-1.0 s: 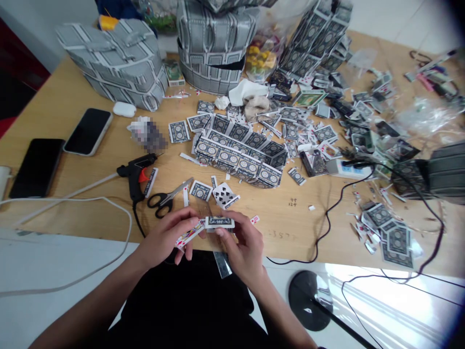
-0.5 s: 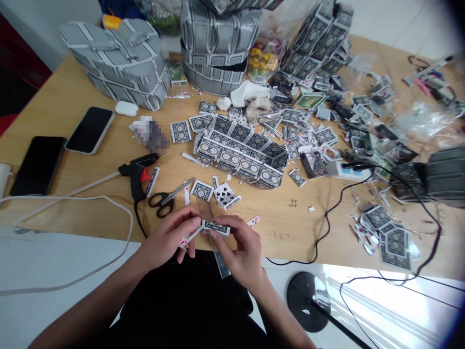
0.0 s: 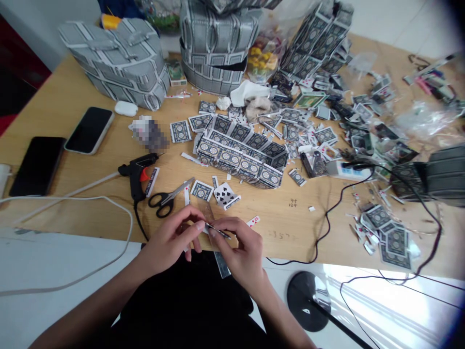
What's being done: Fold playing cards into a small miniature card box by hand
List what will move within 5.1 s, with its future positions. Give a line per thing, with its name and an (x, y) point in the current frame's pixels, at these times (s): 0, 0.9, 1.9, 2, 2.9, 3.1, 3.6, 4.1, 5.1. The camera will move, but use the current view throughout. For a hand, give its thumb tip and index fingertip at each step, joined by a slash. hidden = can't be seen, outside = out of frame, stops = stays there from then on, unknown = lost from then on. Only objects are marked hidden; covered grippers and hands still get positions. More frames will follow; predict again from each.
left hand: (207, 222)/(206, 224) (208, 228)/(208, 221) (200, 248)/(209, 225) (207, 261)/(212, 224) (203, 233)/(213, 222) (202, 231)/(213, 226) (206, 225)/(209, 223) (208, 228)/(207, 231) (211, 226)/(204, 238)
right hand: (214, 232)/(213, 231) (214, 229)/(220, 227) (220, 227)/(216, 223) (220, 225)/(216, 222) (217, 225)/(225, 214) (221, 222)/(227, 216) (216, 229)/(218, 211) (213, 241)/(212, 212) (215, 239)/(212, 211)

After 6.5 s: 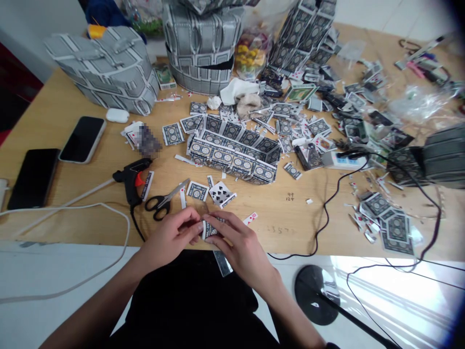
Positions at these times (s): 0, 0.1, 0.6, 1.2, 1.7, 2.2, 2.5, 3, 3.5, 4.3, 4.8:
small folded playing card piece with black patterned back: (211, 229) (212, 229) (210, 229) (210, 230) (212, 228) (213, 229) (213, 231) (204, 233) (203, 232) (203, 238) (202, 239)
left hand: (203, 225)/(198, 232) (204, 224)/(200, 238) (202, 226)/(196, 238) (200, 233)/(192, 244) (201, 228)/(196, 246) (203, 229)/(195, 242) (202, 230)/(202, 240) (203, 233)/(203, 228) (200, 229)/(199, 226) (213, 247)/(212, 226) (212, 246)/(211, 229)
right hand: (210, 237)/(201, 217) (211, 236)/(202, 216) (207, 241)/(200, 218) (206, 240)/(200, 216) (208, 238)/(204, 215) (212, 231)/(208, 222) (208, 233)/(214, 229) (210, 243)/(217, 237) (215, 233)/(211, 232) (217, 240)/(215, 237) (213, 249)/(212, 244)

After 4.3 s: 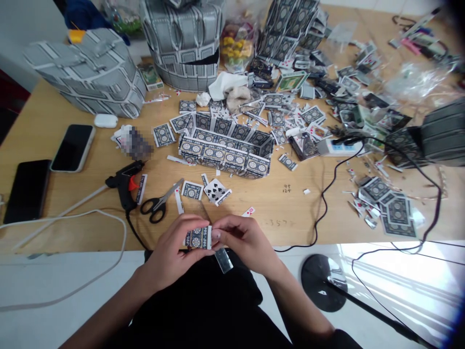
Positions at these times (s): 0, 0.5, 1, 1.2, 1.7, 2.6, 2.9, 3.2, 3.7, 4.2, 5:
small folded playing card piece with black patterned back: (198, 238) (197, 238) (198, 239) (197, 240) (198, 241) (195, 237) (199, 234) (200, 231) (205, 232) (205, 234) (210, 240)
left hand: (209, 245)/(207, 224) (209, 245)/(205, 227) (209, 241)/(206, 230) (210, 245)/(206, 231) (209, 244)/(209, 231) (207, 239)/(204, 229) (206, 240)/(203, 229) (198, 231)/(201, 226) (192, 235)/(198, 233) (193, 233)/(196, 239) (196, 240)/(193, 249)
right hand: (211, 238)/(210, 235) (207, 247)/(207, 243) (209, 239)/(209, 243) (208, 243)/(209, 245) (212, 239)/(210, 247) (205, 241)/(205, 241) (209, 233)/(207, 233) (216, 233)/(203, 231) (208, 233)/(200, 230) (212, 233)/(198, 220) (204, 240)/(198, 238)

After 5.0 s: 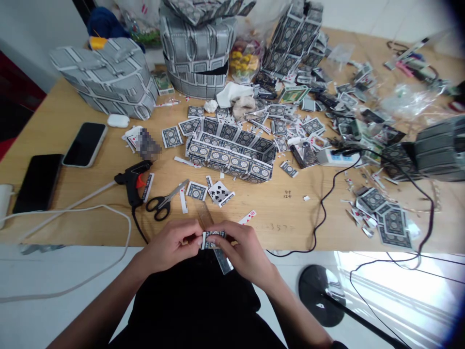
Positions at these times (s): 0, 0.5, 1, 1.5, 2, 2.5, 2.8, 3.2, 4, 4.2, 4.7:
small folded playing card piece with black patterned back: (214, 239) (216, 238) (216, 240) (216, 231) (214, 237) (216, 242) (214, 246) (213, 251) (208, 229) stops
left hand: (200, 239)/(196, 248) (202, 241)/(197, 250) (204, 239)/(199, 249) (205, 235)/(203, 241) (206, 232)/(206, 242) (206, 236)/(203, 250) (203, 242)/(201, 256) (201, 246)/(199, 261) (198, 228)/(202, 230) (197, 224)/(198, 234) (201, 225)/(204, 229)
right hand: (208, 238)/(202, 236) (210, 235)/(205, 235) (209, 237)/(205, 235) (210, 230)/(207, 231) (213, 230)/(215, 239) (214, 229)/(214, 237) (214, 234)/(225, 254) (219, 241)/(213, 264) (210, 228)/(209, 238) (208, 229)/(212, 243) (208, 235)/(214, 250)

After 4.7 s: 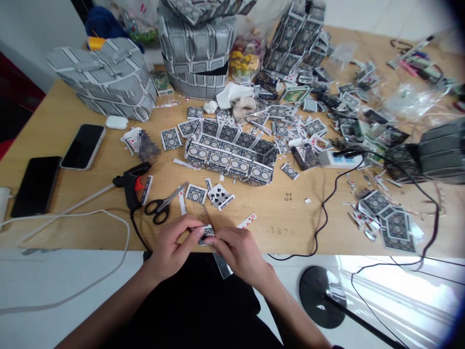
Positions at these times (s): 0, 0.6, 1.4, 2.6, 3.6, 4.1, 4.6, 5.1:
small folded playing card piece with black patterned back: (206, 234) (209, 247) (205, 241) (223, 220) hidden hidden hidden hidden
ten of clubs playing card: hidden hidden hidden hidden (193, 231) (200, 234) (202, 233) (195, 226)
left hand: (200, 229)/(203, 233) (203, 243)/(203, 252) (195, 232)/(192, 243) (193, 129)/(189, 124) (177, 231)/(199, 234) (189, 241)/(205, 239) (202, 253)/(207, 236) (197, 240)/(196, 210)
right hand: (207, 240)/(213, 255) (212, 241)/(208, 247) (206, 242)/(208, 250) (222, 225)/(230, 213) (202, 224)/(206, 225) (200, 226)/(205, 219) (196, 240)/(204, 217) (208, 242)/(205, 226)

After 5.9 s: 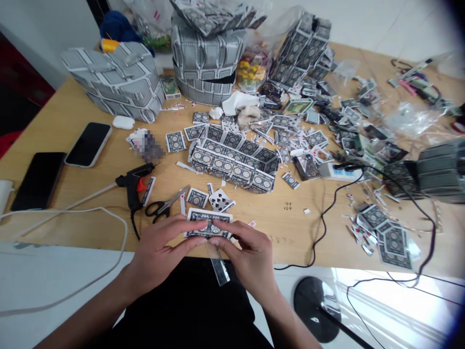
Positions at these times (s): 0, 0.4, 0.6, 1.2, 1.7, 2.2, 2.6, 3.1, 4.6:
ten of clubs playing card: (209, 225) (210, 223) (210, 221) (210, 224) (211, 230) (211, 234) (208, 251) (211, 252) (211, 241)
left hand: (204, 235)/(209, 225) (203, 234)/(208, 227) (203, 231)/(207, 227) (206, 227)/(210, 227) (206, 229)/(207, 230) (206, 227)/(207, 227) (200, 242)/(202, 245) (204, 243)/(206, 248) (196, 231)/(203, 235)
right hand: (210, 238)/(212, 223) (214, 236)/(212, 224) (218, 236)/(213, 227) (224, 234)/(215, 229) (221, 235)/(212, 234) (220, 232)/(213, 235) (213, 253)/(209, 252) (209, 257)/(207, 255) (213, 246)/(211, 241)

